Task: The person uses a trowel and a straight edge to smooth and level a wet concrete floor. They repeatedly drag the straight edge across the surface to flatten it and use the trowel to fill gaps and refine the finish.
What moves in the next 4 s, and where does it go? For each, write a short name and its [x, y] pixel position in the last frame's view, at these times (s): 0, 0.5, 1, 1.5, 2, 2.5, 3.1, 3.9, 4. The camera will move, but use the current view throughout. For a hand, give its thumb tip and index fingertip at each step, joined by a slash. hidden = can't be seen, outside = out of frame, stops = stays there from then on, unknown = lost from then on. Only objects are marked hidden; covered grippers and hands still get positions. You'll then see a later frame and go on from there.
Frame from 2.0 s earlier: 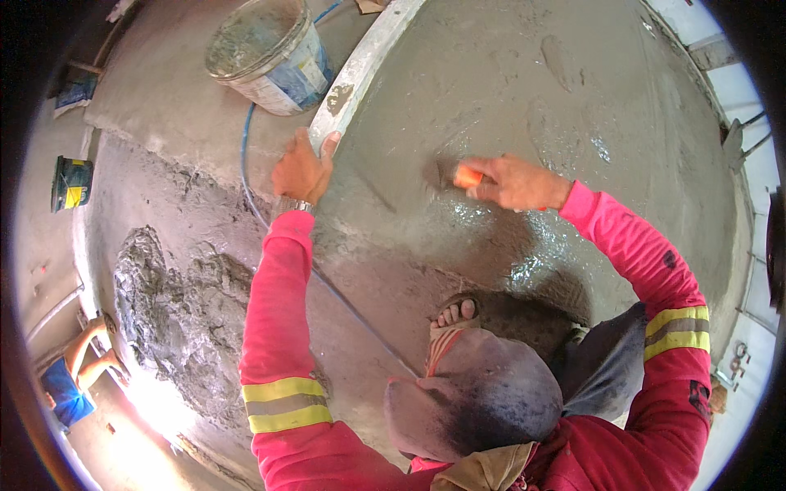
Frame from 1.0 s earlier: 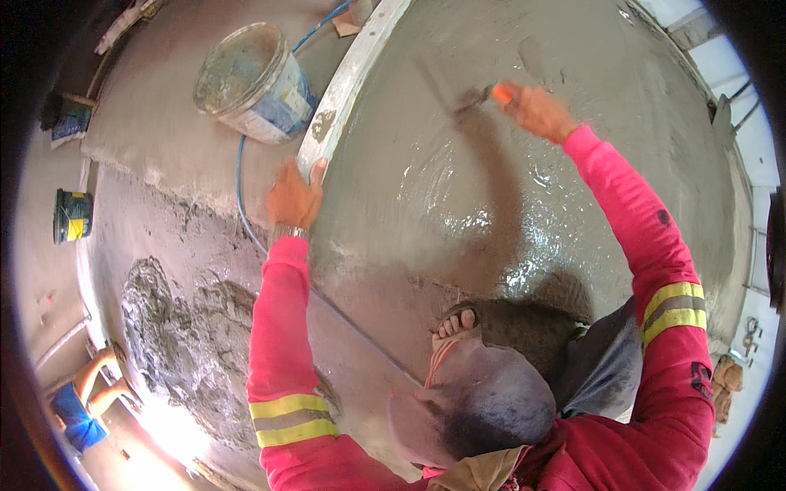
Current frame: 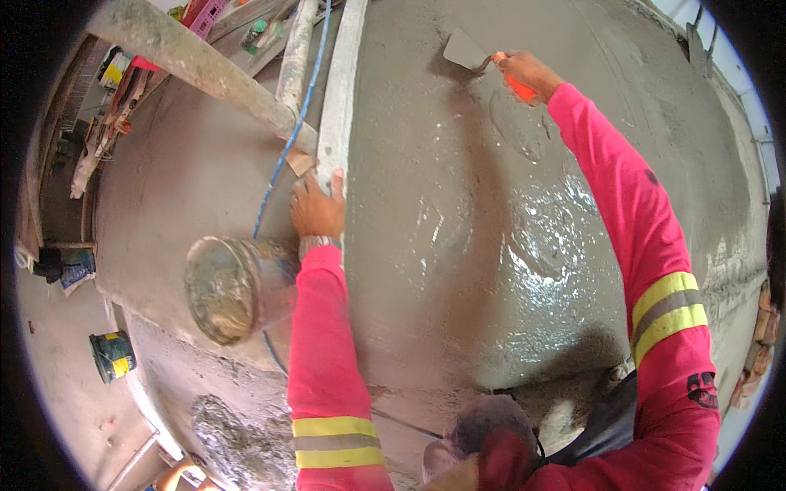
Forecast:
orange-handled trowel: [486, 61] [410, 74] [534, 52] [621, 214] [592, 225] [436, 35] [389, 34] [417, 17] [407, 17]
right hand: [495, 64]/[500, 72] [423, 72]/[426, 75] [559, 76]/[562, 66] [629, 246]/[633, 233] [608, 256]/[607, 245] [429, 69]/[435, 58] [396, 40]/[395, 40] [441, 44]/[430, 28] [435, 41]/[424, 28]

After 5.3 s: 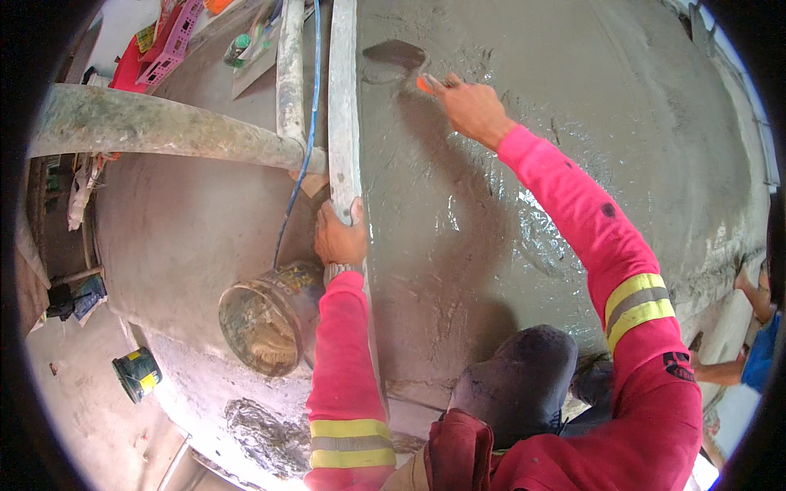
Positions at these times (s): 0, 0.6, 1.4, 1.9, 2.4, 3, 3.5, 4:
orange-handled trowel: [411, 69] [408, 57] [427, 142] [405, 116] [407, 97] [405, 92] [379, 73] [430, 101]
right hand: [452, 100]/[435, 76] [422, 60]/[421, 65] [449, 193]/[446, 159] [403, 150]/[411, 116] [413, 128]/[426, 102] [415, 124]/[425, 95] [392, 90]/[389, 81] [442, 124]/[440, 111]

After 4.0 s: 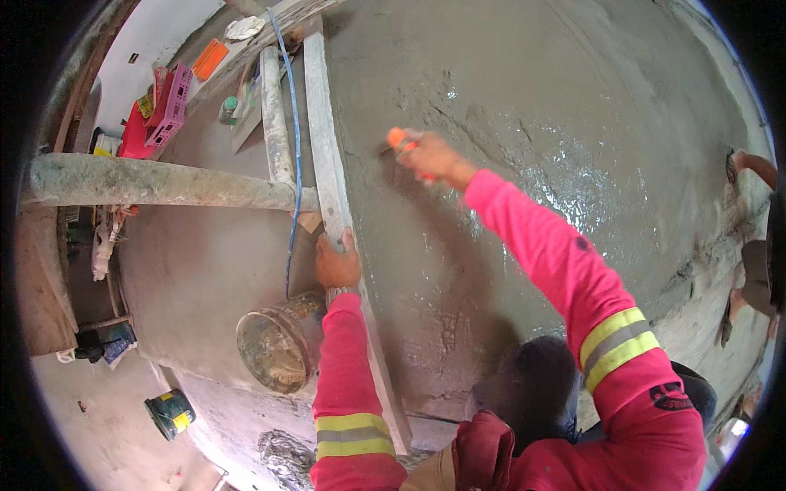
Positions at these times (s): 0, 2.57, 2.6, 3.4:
orange-handled trowel: [391, 133] [675, 275] stops
long metal straight edge: [335, 215] [301, 213] [303, 215] [301, 191]
left hand: [347, 232]/[322, 235] [320, 235]/[289, 240] [320, 235]/[290, 242] [313, 205]/[277, 201]
right hand: [404, 150]/[403, 139] [674, 320]/[675, 319] [675, 320]/[675, 320] [674, 311]/[676, 315]

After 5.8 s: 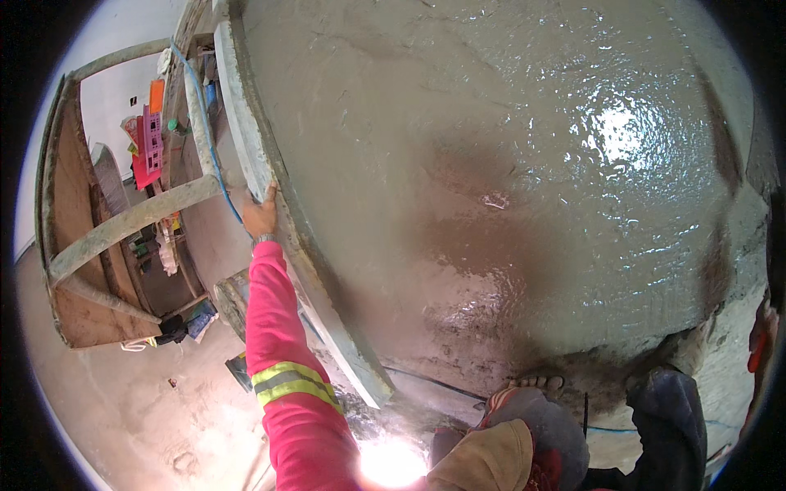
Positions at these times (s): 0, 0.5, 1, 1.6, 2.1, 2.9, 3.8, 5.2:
orange-handled trowel: hidden hidden hidden [765, 215] [763, 199] [759, 181] hidden hidden
long metal straight edge: [262, 178] [272, 187] [259, 175] [284, 186] [273, 159] [275, 185] [274, 108] [274, 108]
left hand: [274, 183]/[251, 188] [287, 199]/[263, 202] [271, 185]/[249, 192] [296, 198]/[272, 201] [280, 172]/[254, 181] [280, 199]/[247, 188] outside/[412, 474] unknown

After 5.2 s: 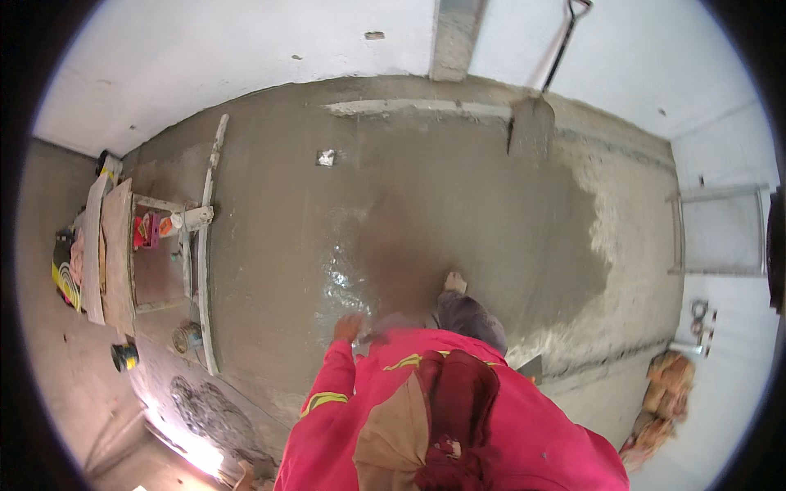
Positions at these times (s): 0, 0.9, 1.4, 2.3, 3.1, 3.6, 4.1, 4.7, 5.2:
orange-handled trowel: [531, 368] [429, 43] [320, 39] [374, 181] [332, 189] [253, 168] [222, 177] [223, 174] [333, 193]
left hand: [367, 316]/[367, 316] [353, 149]/[353, 159] [394, 134]/[398, 147] [318, 129]/[314, 138] [320, 127]/[315, 137] [330, 135]/[326, 146] [327, 137]/[325, 149] [327, 134]/[323, 146] [319, 126]/[319, 135]
right hand: [534, 375]/[525, 382] [447, 50]/[450, 51] [340, 31]/[343, 31] [373, 167]/[376, 168] [338, 175]/[338, 174] [258, 161]/[257, 161] [232, 167]/[227, 168] [236, 166]/[232, 166] [328, 182]/[328, 184]

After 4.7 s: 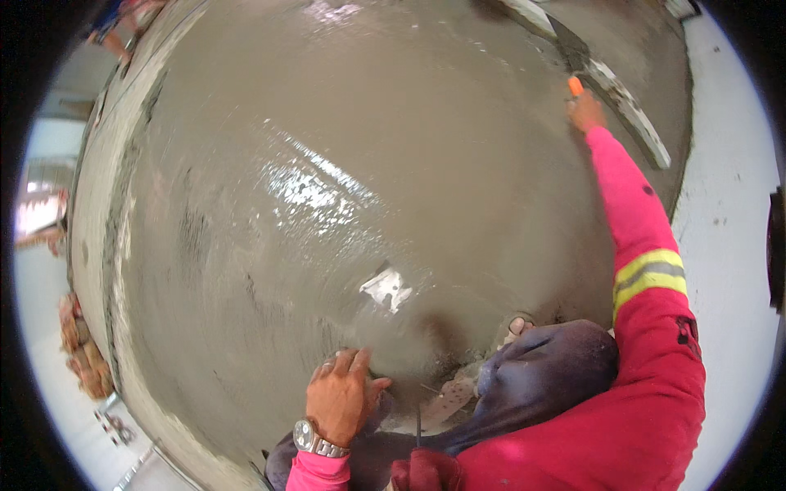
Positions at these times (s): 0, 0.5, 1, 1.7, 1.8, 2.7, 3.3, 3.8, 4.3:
orange-handled trowel: [572, 68] [289, 264] [258, 290] [290, 229] [351, 202] [619, 124] [604, 114] [581, 85] [570, 79]
left hand: [386, 382]/[368, 350] [408, 399]/[386, 376] [378, 427]/[359, 418] [386, 404]/[364, 387] [388, 396]/[367, 379] [383, 365]/[364, 348] [386, 360]/[369, 342] [388, 361]/[369, 340] [389, 366]/[369, 347]
right hand: [570, 102]/[578, 99] [317, 273]/[319, 267] [259, 307]/[264, 303] [318, 260]/[319, 247] [383, 238]/[379, 226] [620, 158]/[628, 142] [608, 144]/[613, 129] [590, 115]/[593, 105] [580, 105]/[583, 95]

